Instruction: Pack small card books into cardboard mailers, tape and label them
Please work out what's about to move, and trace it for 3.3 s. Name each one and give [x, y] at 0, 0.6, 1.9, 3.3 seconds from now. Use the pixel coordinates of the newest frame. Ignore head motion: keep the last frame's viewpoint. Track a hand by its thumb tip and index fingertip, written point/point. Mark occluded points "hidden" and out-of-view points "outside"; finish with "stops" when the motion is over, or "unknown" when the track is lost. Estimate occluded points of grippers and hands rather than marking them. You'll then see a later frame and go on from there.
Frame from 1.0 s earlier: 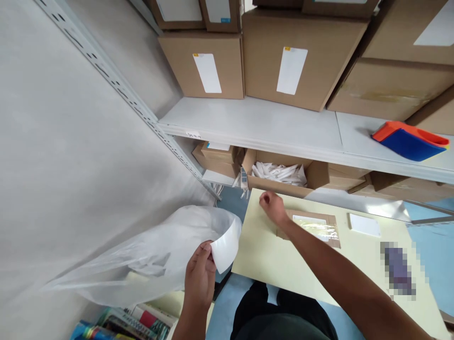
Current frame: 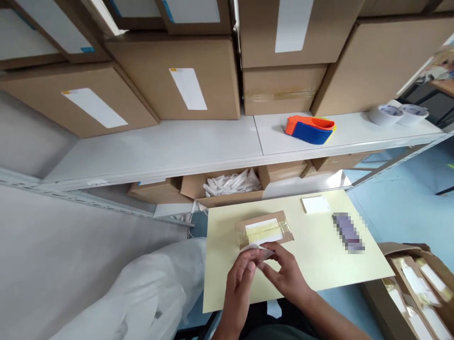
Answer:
white adhesive label: [258, 250] [266, 234] [261, 231] [264, 228]
left hand: [251, 259]/[255, 252] [255, 239]/[250, 234] [251, 240]/[248, 226] [260, 244]/[261, 224]
right hand: [260, 263]/[260, 248] [278, 239]/[273, 233] [265, 250]/[261, 230] [266, 243]/[266, 220]

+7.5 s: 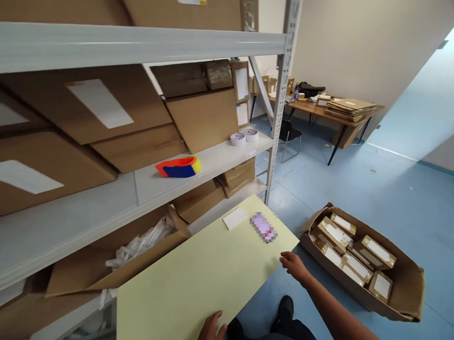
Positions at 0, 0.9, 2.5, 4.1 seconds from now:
right hand: [280, 257]/[279, 255] [230, 300]/[226, 265] outside unknown

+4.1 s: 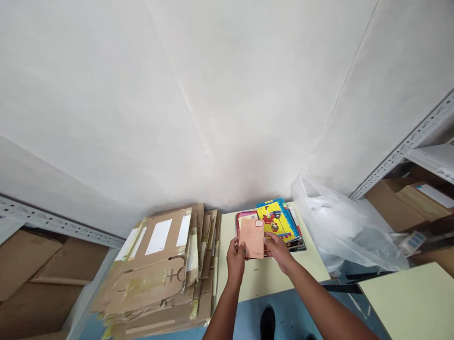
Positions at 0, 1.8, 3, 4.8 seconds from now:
small pink card book: [252, 238] outside outside outside
left hand: [244, 240]/[242, 238] outside outside outside
right hand: [263, 238]/[262, 234] outside unknown

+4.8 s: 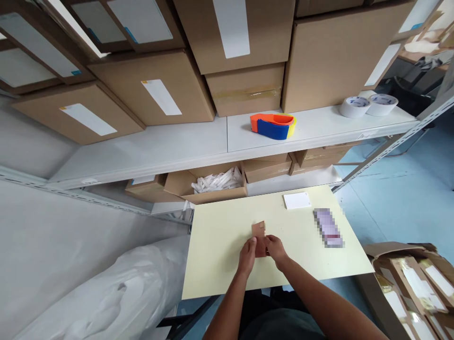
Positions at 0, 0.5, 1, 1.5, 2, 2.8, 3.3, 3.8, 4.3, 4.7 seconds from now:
small pink card book: [260, 239] [245, 235] [211, 217] [200, 214] [202, 217] stops
orange and blue tape dispenser: [273, 127] [273, 127] [273, 127] [273, 127] [270, 127] [294, 212] [298, 233] [301, 233] stops
left hand: [251, 240]/[254, 239] [251, 252]/[250, 237] [216, 230]/[216, 219] [203, 226]/[204, 214] [229, 238]/[230, 226] [236, 246]/[234, 232] [245, 261]/[244, 246] [251, 263]/[248, 247] [179, 304]/[185, 292] [101, 333]/[98, 330]
right hand: [257, 238]/[257, 242] [265, 240]/[265, 243] [276, 220]/[274, 220] [266, 170]/[267, 168] [264, 116]/[265, 111] [295, 223]/[297, 217] [304, 248]/[298, 237] [305, 249]/[301, 236] [248, 273]/[246, 265] [140, 333]/[137, 330]

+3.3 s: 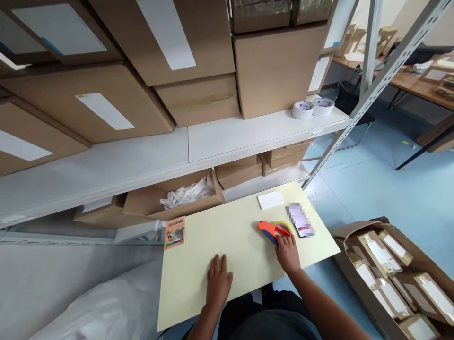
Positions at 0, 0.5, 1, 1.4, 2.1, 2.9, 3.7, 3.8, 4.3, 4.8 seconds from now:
thin white foam wrapping sheet: hidden hidden hidden hidden hidden [119, 322] [224, 261] [228, 260] [222, 267] [222, 267]
left hand: [226, 272]/[224, 256] [231, 273]/[227, 256] [149, 339]/[157, 324] outside outside [48, 339]/[77, 308] [229, 278]/[231, 255] [228, 278]/[229, 257] [222, 278]/[223, 261] [172, 239]/[167, 240]
right hand: [280, 245]/[274, 236] [280, 246]/[276, 234] [225, 284]/[223, 276] outside outside [177, 287]/[163, 287] [253, 239]/[242, 234] [254, 241]/[243, 234] [256, 268]/[245, 258] [242, 263]/[241, 254]

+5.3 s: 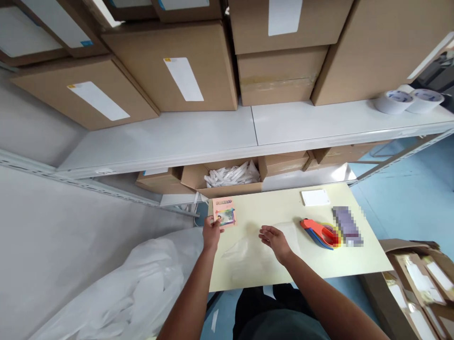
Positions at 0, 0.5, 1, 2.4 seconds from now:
small pink card book: [224, 212] [284, 245] [287, 247] [264, 251]
thin white foam wrapping sheet: [257, 253] [257, 253] [266, 249] [260, 251]
left hand: [221, 219]/[218, 217] [279, 254]/[277, 248] [275, 261]/[277, 244] [257, 258]/[254, 247]
right hand: [263, 229]/[262, 228] [299, 237]/[299, 243] [295, 239]/[295, 239] [272, 246]/[271, 239]

